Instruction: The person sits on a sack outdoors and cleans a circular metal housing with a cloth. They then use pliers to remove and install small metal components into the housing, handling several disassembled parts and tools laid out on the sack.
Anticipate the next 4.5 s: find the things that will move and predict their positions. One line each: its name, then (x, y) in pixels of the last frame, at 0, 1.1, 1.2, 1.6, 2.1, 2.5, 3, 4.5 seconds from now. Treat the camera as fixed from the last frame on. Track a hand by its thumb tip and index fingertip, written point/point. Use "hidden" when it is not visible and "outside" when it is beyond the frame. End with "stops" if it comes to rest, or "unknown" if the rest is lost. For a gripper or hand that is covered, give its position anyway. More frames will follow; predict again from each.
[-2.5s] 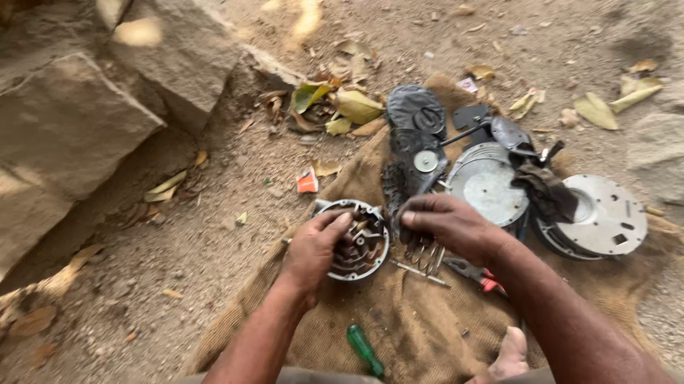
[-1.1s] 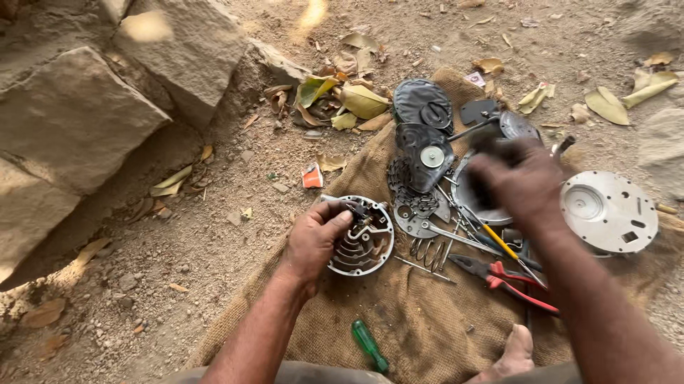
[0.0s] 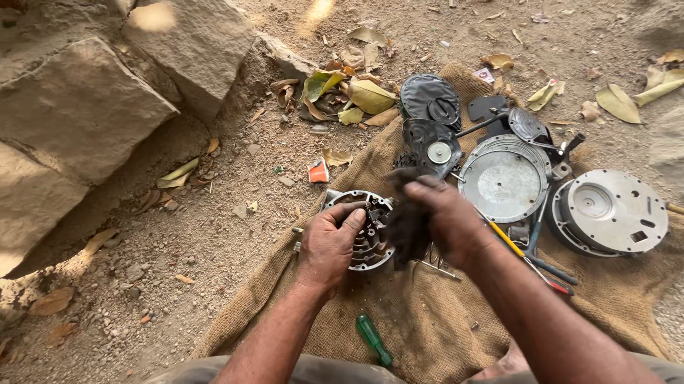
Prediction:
dark dirty cloth: (408, 222) (373, 225) (381, 226) (385, 226) (385, 243) (441, 252) (426, 284) (426, 284)
small black metal lever assembly: (371, 213) (353, 226) (356, 224) (368, 215) (353, 222) (347, 233) (372, 228) (343, 213)
left hand: (363, 209)/(372, 207) (351, 218)/(361, 219) (359, 224)/(371, 219) (360, 211)/(369, 234) (368, 223)/(355, 230) (356, 231)/(350, 241) (369, 233)/(360, 237) (324, 206)/(356, 202)
right hand: (412, 192)/(399, 183) (374, 217)/(366, 206) (380, 216)/(369, 204) (392, 205)/(385, 189) (378, 224)/(375, 212) (424, 207)/(421, 188) (399, 232)/(392, 220) (378, 236)/(379, 224)

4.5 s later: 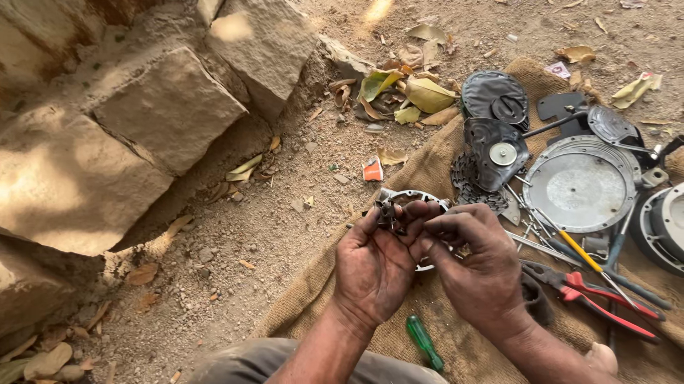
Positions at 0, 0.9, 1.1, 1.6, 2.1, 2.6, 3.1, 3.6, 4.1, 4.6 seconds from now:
small black metal lever assembly: (390, 217) (413, 225) (413, 226) (416, 216) (429, 222) (442, 224) (436, 226) (428, 227) stops
left hand: (371, 209)/(403, 206) (396, 219)/(420, 213) (397, 213)/(420, 213) (404, 216)/(417, 210) (423, 230)/(424, 207) (436, 248)/(434, 212) (434, 243)/(424, 219) (429, 240)/(420, 209) (425, 245)/(423, 213) (423, 243)/(420, 210)
right hand: (425, 241)/(426, 229) (427, 237)/(423, 227) (426, 241)/(423, 228) (441, 225)/(436, 219) (451, 228)/(445, 215) (462, 221)/(463, 190) (449, 228)/(443, 208) (449, 236)/(439, 210) (455, 237)/(448, 219) (455, 223)/(446, 229)

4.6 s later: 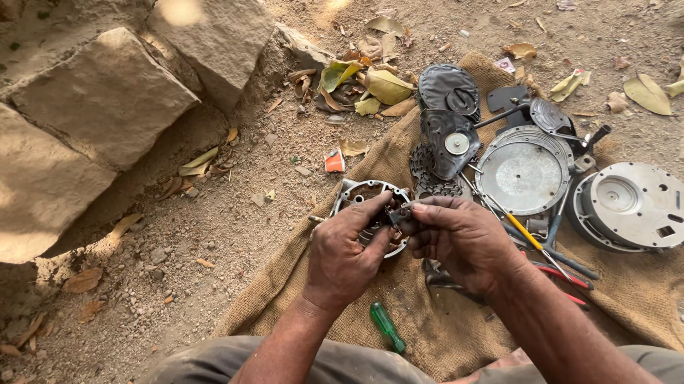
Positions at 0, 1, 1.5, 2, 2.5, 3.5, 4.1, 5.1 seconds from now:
dark dirty cloth: (445, 277) (445, 277) (445, 277) (445, 277) (445, 277) (445, 277) (563, 252) (544, 242)
small black metal lever assembly: (395, 214) (394, 217) (400, 219) (396, 217) (391, 217) (342, 198) (346, 198) (317, 203)
left hand: (391, 226)/(388, 193) (391, 230)/(391, 199) (399, 230)/(397, 224) (386, 220)/(392, 220) (379, 217)/(385, 213) (333, 192)/(336, 185) (337, 182)/(343, 178) (310, 186)/(311, 191)
right hand: (421, 206)/(413, 212) (419, 208)/(410, 209) (416, 207)/(409, 210) (416, 214)/(404, 209) (407, 219)/(399, 212) (452, 212)/(453, 205) (587, 198)/(572, 188) (478, 204)/(472, 183)

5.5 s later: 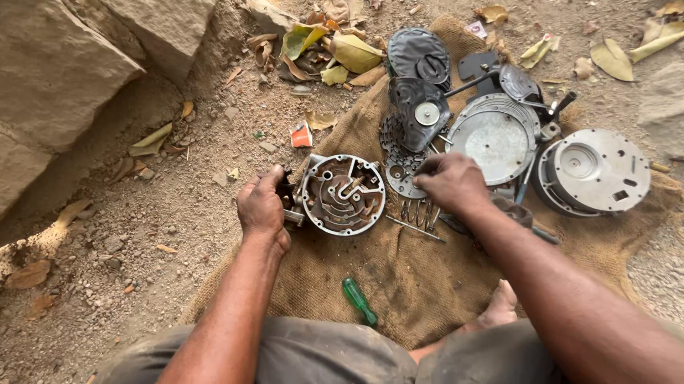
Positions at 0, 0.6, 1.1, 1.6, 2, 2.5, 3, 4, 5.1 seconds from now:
dark dirty cloth: (511, 213) (511, 213) (511, 213) (511, 213) (511, 213) (511, 213) (511, 213) (511, 213) (498, 222)
small black metal lever assembly: (285, 187) (287, 190) (296, 194) (263, 152) (265, 157) (263, 153) (228, 140) (250, 144) (302, 170)
circular metal housing with channels: (343, 194) (343, 194) (344, 195) (334, 156) (357, 131) (352, 132) (346, 132) (342, 198) (342, 198)
green-handled screwdriver: (359, 302) (359, 302) (359, 302) (359, 302) (359, 302) (359, 302) (359, 302) (359, 302) (502, 208)
left hand: (278, 169)/(281, 176) (279, 175)/(280, 183) (287, 179)/(289, 187) (250, 135)/(250, 142) (252, 139)/(255, 143) (248, 134)/(252, 141) (206, 119)/(217, 124) (234, 128)/(247, 129) (292, 151)/(296, 154)
right hand: (418, 181)/(417, 179) (400, 189)/(391, 187) (360, 242)/(343, 184) (361, 161)/(367, 149) (395, 122)/(384, 128) (394, 115)/(372, 125) (362, 142)/(373, 116) (363, 209)/(385, 204) (517, 239)/(510, 203)

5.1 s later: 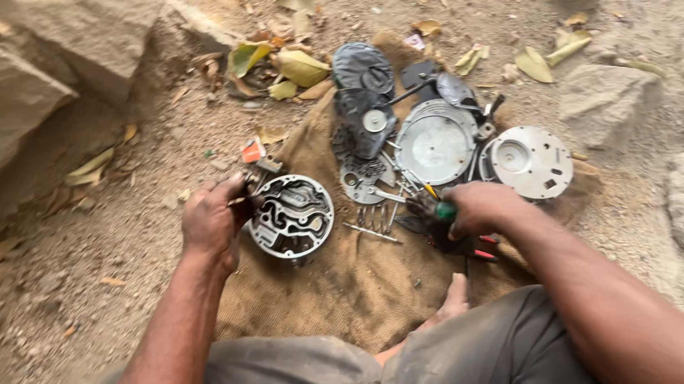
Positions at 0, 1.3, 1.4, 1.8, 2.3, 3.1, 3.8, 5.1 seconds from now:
dark dirty cloth: (440, 224) (515, 154) stops
small black metal lever assembly: (248, 192) (274, 203) (270, 204) (267, 217) (263, 233) (268, 238) (282, 240) (287, 232)
green-handled screwdriver: (444, 210) (488, 171) stops
red-handled pliers: (483, 246) (454, 239) (439, 233) (459, 225) (472, 205) stops
silver spanner: (391, 196) (391, 196) (391, 196) (391, 196) (391, 196) (391, 196) (383, 190) (407, 203)
left hand: (236, 174)/(241, 177) (277, 198)/(284, 201) (276, 198)/(282, 200) (266, 209)/(272, 211) (272, 227)/(277, 224) (275, 236)/(281, 236) (284, 239)/(289, 235) (288, 229)/(295, 226)
right hand: (459, 238)/(451, 205) (439, 236)/(430, 221) (439, 236)/(431, 223) (446, 222)/(439, 199) (483, 186)/(489, 170) (437, 193)/(435, 159) (404, 222)/(394, 195) (433, 195)/(431, 177)

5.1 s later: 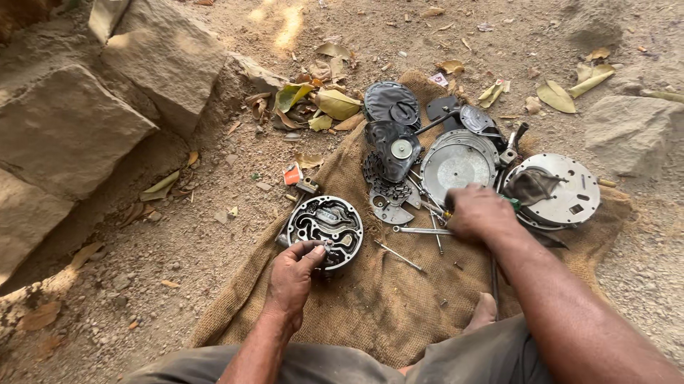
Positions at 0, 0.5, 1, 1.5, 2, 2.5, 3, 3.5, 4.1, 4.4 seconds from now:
black rubber diaphragm with metal disc: (395, 149) (395, 149) (439, 103) (516, 135) stops
black perforated gasket: (385, 179) (385, 179) (385, 179) (388, 160) (425, 129) (415, 116) stops
small grey metal plate with holes: (393, 204) (393, 204) (393, 204) (393, 204) (393, 204) (394, 200) (408, 162) (392, 173) (395, 177) (412, 171)
right hand: (453, 223)/(451, 206) (409, 181)/(420, 164) (467, 105)/(466, 106) (393, 187)/(418, 155) (432, 142)/(433, 143) (391, 211)/(394, 179) (416, 162)/(419, 153) (401, 183)/(400, 173) (416, 177)/(411, 169) (419, 171)/(426, 165)

